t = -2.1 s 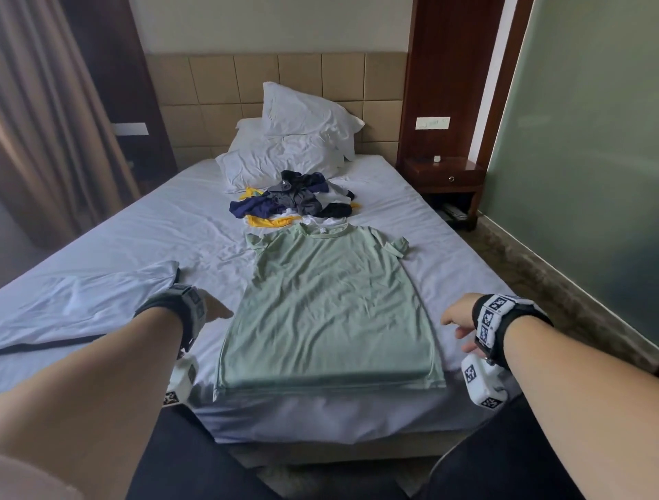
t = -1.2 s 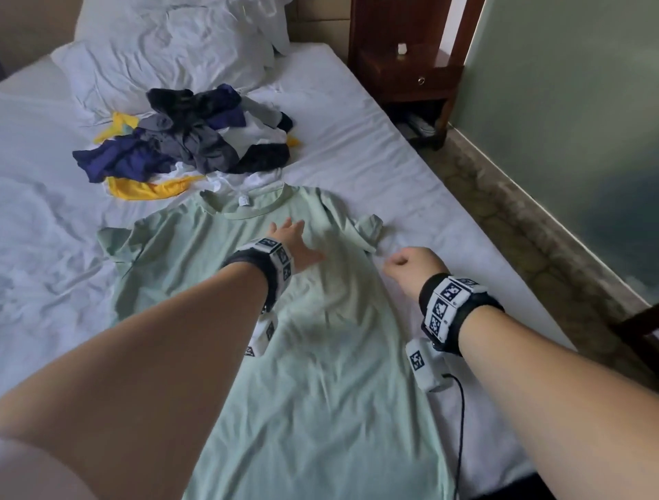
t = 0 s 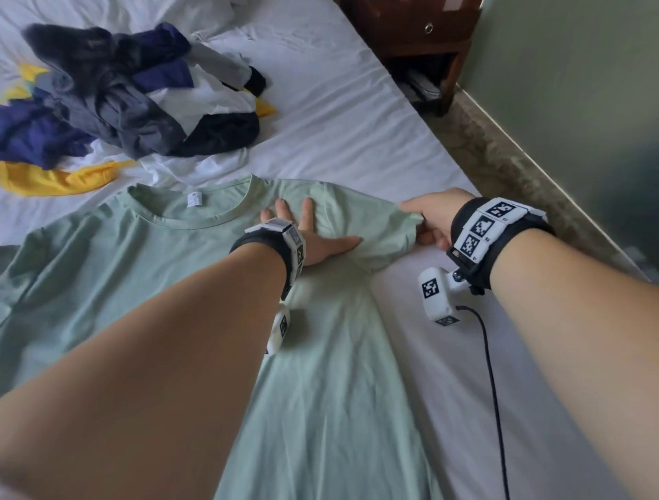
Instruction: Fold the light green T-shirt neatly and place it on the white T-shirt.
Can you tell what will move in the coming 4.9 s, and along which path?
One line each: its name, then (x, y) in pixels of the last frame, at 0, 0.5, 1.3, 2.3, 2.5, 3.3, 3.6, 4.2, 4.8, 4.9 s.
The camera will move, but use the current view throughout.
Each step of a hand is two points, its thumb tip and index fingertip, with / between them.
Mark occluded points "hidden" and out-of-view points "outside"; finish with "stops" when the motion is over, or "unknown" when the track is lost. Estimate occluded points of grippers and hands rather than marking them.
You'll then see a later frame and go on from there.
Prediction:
light green T-shirt: (293, 366) (298, 369) (296, 371) (287, 369) (288, 367) (256, 362) (256, 360) (196, 355) (173, 384) (181, 387)
left hand: (361, 239)/(308, 199) (365, 237)/(308, 200) (368, 241)/(309, 200) (351, 226)/(311, 203) (351, 228)/(309, 202) (199, 294)/(167, 256) (202, 295)/(169, 257) outside outside outside
right hand: (392, 211)/(404, 221) (439, 213)/(426, 226) (406, 241)/(412, 209) (417, 216)/(425, 207) (421, 220)/(426, 223) (280, 263)/(299, 223) (268, 267)/(300, 227) (36, 307)/(67, 241) (75, 278)/(92, 251) (67, 279)/(91, 251)

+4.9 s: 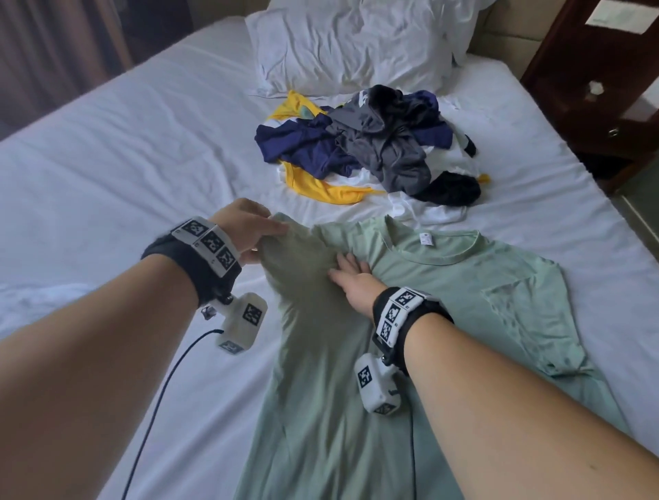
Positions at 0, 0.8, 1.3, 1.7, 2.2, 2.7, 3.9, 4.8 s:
light green T-shirt: (355, 392) (364, 403) (411, 320) (380, 403) (386, 419) (383, 419) (403, 413) (409, 415)
left hand: (289, 227)/(272, 218) (235, 234)/(229, 243) (218, 237)/(214, 227) (232, 272)/(220, 292) (249, 271)/(244, 275) (246, 274)/(231, 301) (304, 320)/(318, 268) (309, 331)/(323, 272)
right hand: (329, 271)/(337, 253) (288, 308)/(336, 252) (223, 311)/(262, 241) (303, 247)/(296, 253) (281, 306)/(269, 276) (278, 303)/(269, 274) (337, 295)/(344, 274) (304, 341)/(355, 275)

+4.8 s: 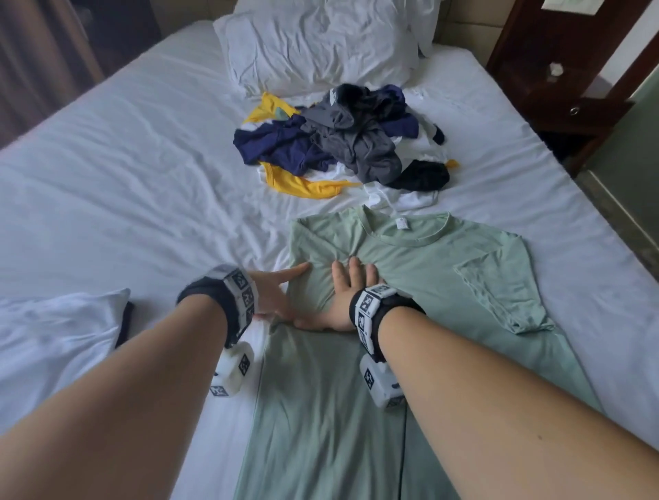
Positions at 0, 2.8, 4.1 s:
light green T-shirt: (396, 381) outside (424, 439)
left hand: (300, 316)/(309, 261) outside (286, 290)/(277, 283)

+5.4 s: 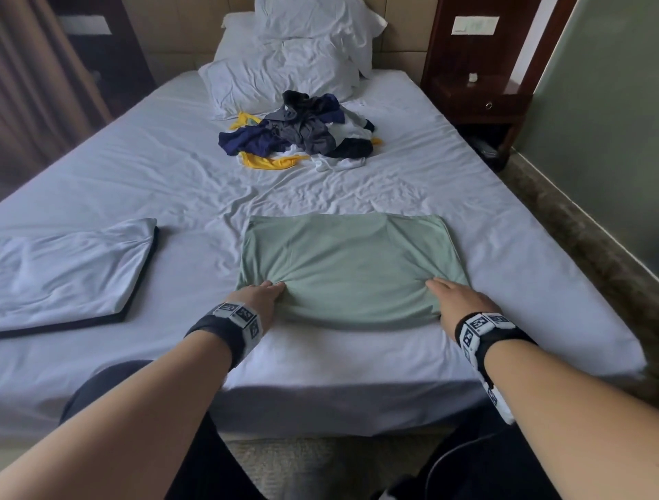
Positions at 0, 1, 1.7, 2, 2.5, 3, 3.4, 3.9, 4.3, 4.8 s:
light green T-shirt: (350, 270) (354, 232) (349, 302) (350, 302) (350, 304) (352, 305) (354, 297) (369, 303) (305, 285) (284, 294)
left hand: (268, 307)/(285, 278) (173, 93)/(168, 98) (247, 218)/(244, 223) (253, 219)/(246, 235) (312, 267)/(293, 243) (305, 253)/(287, 236) (362, 217)/(349, 226) (357, 229)/(358, 251) (266, 211)/(286, 248) (237, 291)/(226, 300)
right hand: (454, 304)/(430, 279) (537, 122)/(546, 133) (455, 223)/(464, 234) (453, 224)/(460, 230) (389, 272)/(413, 249) (399, 264)/(416, 248) (451, 281)/(471, 298) (442, 296)/(444, 292) (286, 242)/(296, 233) (268, 327)/(278, 282)

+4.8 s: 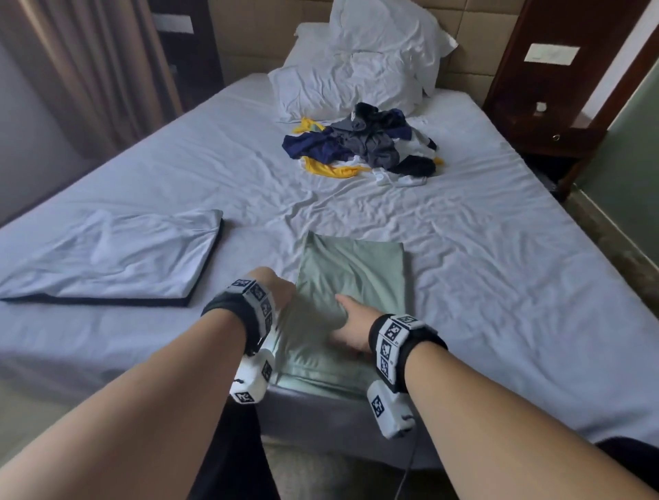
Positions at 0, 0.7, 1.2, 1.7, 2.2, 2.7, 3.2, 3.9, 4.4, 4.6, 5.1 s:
light green T-shirt: (338, 304) (332, 302) (375, 294) (397, 296) (401, 306) (392, 291) (231, 217) (144, 214) (149, 255) (146, 254) (145, 260)
left hand: (297, 294)/(284, 302) (369, 259)/(398, 226) (343, 249)/(348, 224) (311, 261)/(306, 239) (322, 271)/(304, 287) (323, 286)/(319, 284) (89, 161)/(95, 171) (15, 223)/(18, 219) (18, 272)/(13, 272) (32, 245)/(18, 232) (115, 271)/(100, 249)
right hand: (325, 337)/(336, 292) (373, 261)/(397, 170) (463, 267)/(488, 254) (526, 279)/(518, 272) (488, 316)/(507, 328) (481, 311)/(485, 315) (302, 180)/(309, 177) (181, 222)/(183, 217) (181, 276)/(187, 271) (190, 251)/(201, 259) (147, 244)/(148, 218)

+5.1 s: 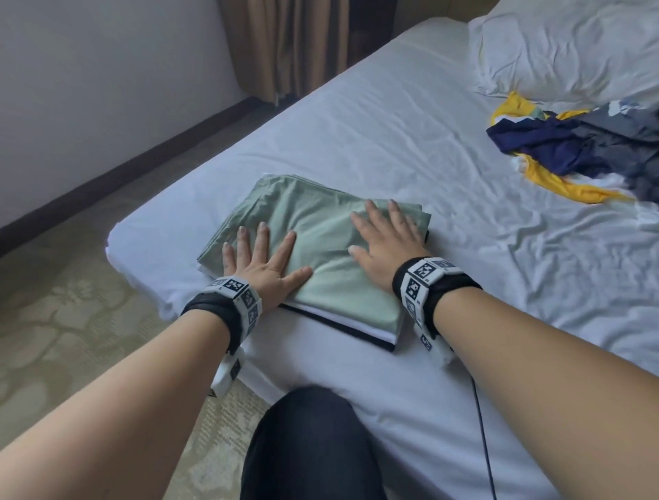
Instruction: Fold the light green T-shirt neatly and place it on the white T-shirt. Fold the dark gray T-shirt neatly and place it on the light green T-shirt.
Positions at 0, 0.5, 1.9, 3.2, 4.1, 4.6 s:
dark gray T-shirt: (630, 144) (630, 144) (630, 144) (630, 144) (636, 158) outside
left hand: (311, 269)/(294, 232) (313, 270)/(295, 234) (597, 303)/(565, 239) (575, 312)/(572, 257) (566, 308)/(570, 256) (596, 304)/(613, 264)
right hand: (352, 246)/(354, 211) (346, 258)/(353, 226) (618, 382)/(640, 333) (631, 240)/(648, 191) (635, 225)/(631, 228) outside

